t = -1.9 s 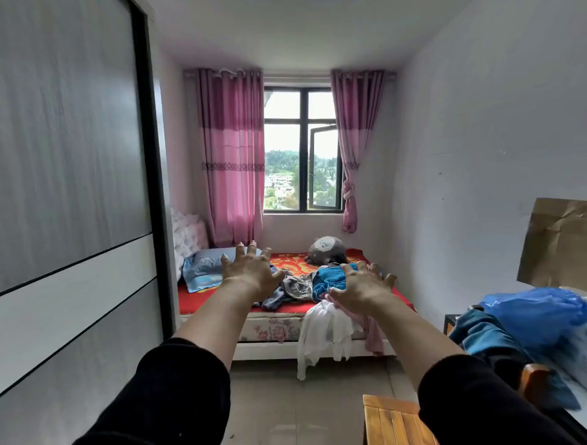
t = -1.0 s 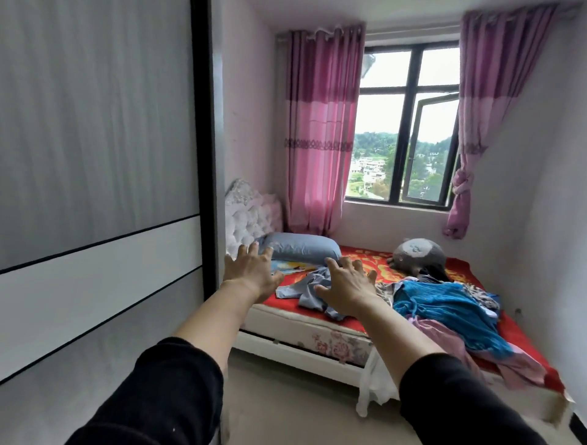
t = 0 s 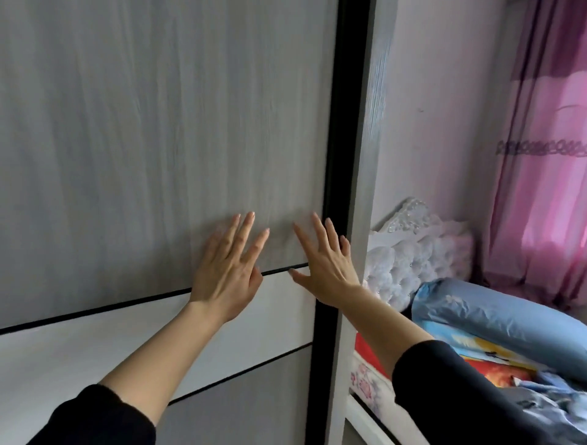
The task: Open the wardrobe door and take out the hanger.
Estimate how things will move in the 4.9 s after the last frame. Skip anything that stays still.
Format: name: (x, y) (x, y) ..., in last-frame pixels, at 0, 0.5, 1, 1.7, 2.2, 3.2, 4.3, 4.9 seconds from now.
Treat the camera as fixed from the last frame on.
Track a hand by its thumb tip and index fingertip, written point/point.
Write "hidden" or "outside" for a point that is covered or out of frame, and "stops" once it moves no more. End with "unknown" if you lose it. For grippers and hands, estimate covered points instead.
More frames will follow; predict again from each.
grey sliding wardrobe door: (156, 202) (157, 224) (129, 238) outside outside hidden hidden hidden
green wire hanger: hidden hidden hidden (250, 194) (250, 194) (250, 194) (250, 194) (238, 197)
left hand: (253, 265)/(259, 230) (244, 262)/(247, 229) (213, 269)/(222, 234) (59, 308)/(41, 255) outside outside (139, 205)/(128, 168) (163, 136)/(160, 106)
right hand: (289, 269)/(296, 219) (271, 263)/(272, 218) (246, 267)/(247, 223) (128, 295)/(111, 243) outside outside (191, 203)/(182, 187) (229, 162)/(230, 156)

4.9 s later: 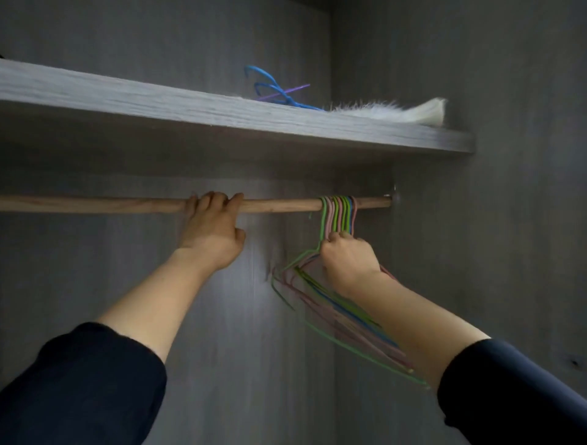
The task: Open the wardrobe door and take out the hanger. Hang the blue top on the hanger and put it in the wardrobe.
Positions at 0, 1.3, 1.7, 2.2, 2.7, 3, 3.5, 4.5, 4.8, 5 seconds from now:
green wire hanger: (332, 298) outside hidden hidden hidden hidden hidden hidden hidden hidden
left hand: (240, 227)/(238, 188) (358, 396)/(353, 361) unknown
right hand: (328, 256)/(326, 245) outside unknown

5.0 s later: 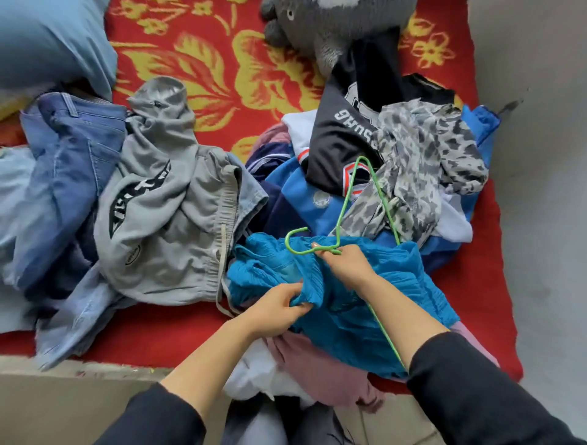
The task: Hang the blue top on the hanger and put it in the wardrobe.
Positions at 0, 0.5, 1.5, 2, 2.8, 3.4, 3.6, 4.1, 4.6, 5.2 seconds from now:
green wire hanger: (362, 239) (361, 240) (550, 258) hidden outside outside outside outside outside (394, 202)
blue sleeveless top: (339, 303) (332, 305) (381, 340) outside (410, 324) (403, 345) (410, 369) (408, 379) (362, 323) (368, 324)
left hand: (314, 301)/(324, 303) (249, 282)/(259, 266) (305, 186)/(312, 189) unknown
right hand: (313, 247)/(317, 261) (322, 261)/(326, 268) (493, 226)/(582, 268) unknown

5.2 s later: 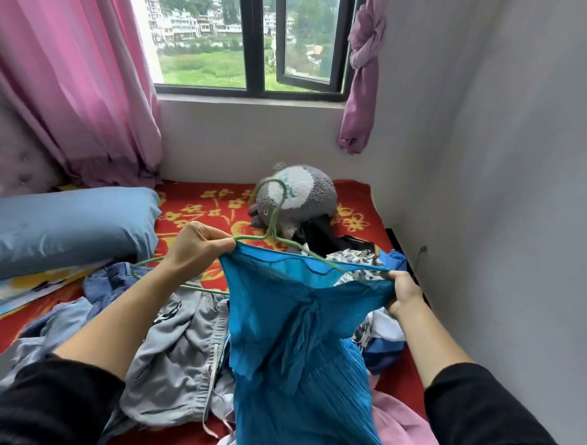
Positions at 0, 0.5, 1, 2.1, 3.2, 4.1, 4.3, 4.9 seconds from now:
green wire hanger: (266, 261) (246, 226) (15, 143) hidden hidden hidden hidden hidden
blue sleeveless top: (298, 353) (283, 326) (183, 313) hidden hidden hidden hidden hidden
left hand: (232, 244)/(220, 259) (210, 219)/(216, 220) outside unknown
right hand: (380, 276)/(378, 272) (317, 205)/(306, 212) (154, 67)/(142, 70) unknown

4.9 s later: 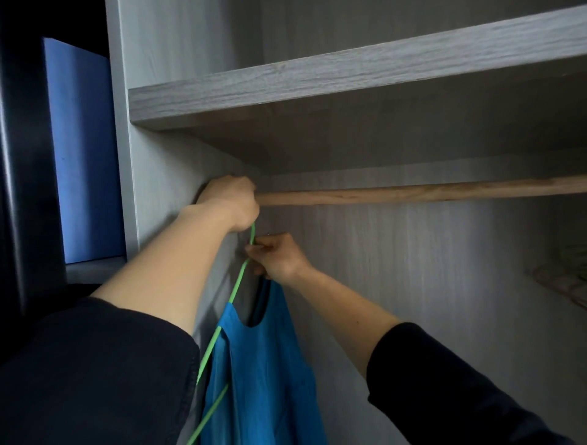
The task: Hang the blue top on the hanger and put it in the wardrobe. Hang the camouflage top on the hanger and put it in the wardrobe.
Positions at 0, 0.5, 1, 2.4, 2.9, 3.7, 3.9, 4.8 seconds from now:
green wire hanger: (240, 298) (262, 281) hidden hidden hidden hidden hidden hidden
blue sleeveless top: (261, 385) (279, 406) (279, 406) (279, 406) (279, 406) hidden hidden hidden
left hand: (249, 197)/(253, 193) (321, 189)/(312, 179) (528, 188)/(521, 171) outside/(586, 317) unknown
right hand: (247, 246)/(248, 259) (363, 253)/(365, 255) outside outside unknown

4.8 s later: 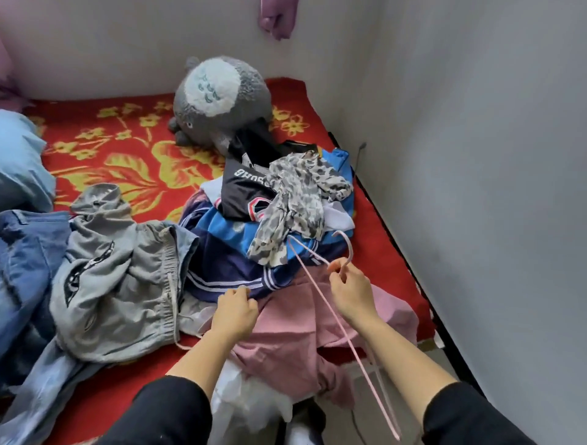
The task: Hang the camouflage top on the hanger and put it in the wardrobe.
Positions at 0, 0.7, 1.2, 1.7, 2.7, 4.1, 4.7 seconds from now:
pink wire hanger: (344, 307) (350, 228) (347, 212) (338, 227) (349, 231) (378, 282) (367, 271)
camouflage top: (298, 197) (303, 190) (304, 201) (297, 240) (293, 253) (297, 274) (296, 270)
left hand: (247, 300)/(246, 294) (298, 220)/(294, 216) (282, 225)/(292, 227) (275, 231)/(270, 231) (305, 257)/(300, 253) (285, 254)/(278, 241) (302, 279)/(306, 268)
right hand: (335, 276)/(327, 275) (347, 219)/(342, 214) (344, 201)/(340, 197) (336, 221)/(332, 220) (359, 208)/(356, 214) (367, 270)/(362, 263) (358, 271)/(351, 259)

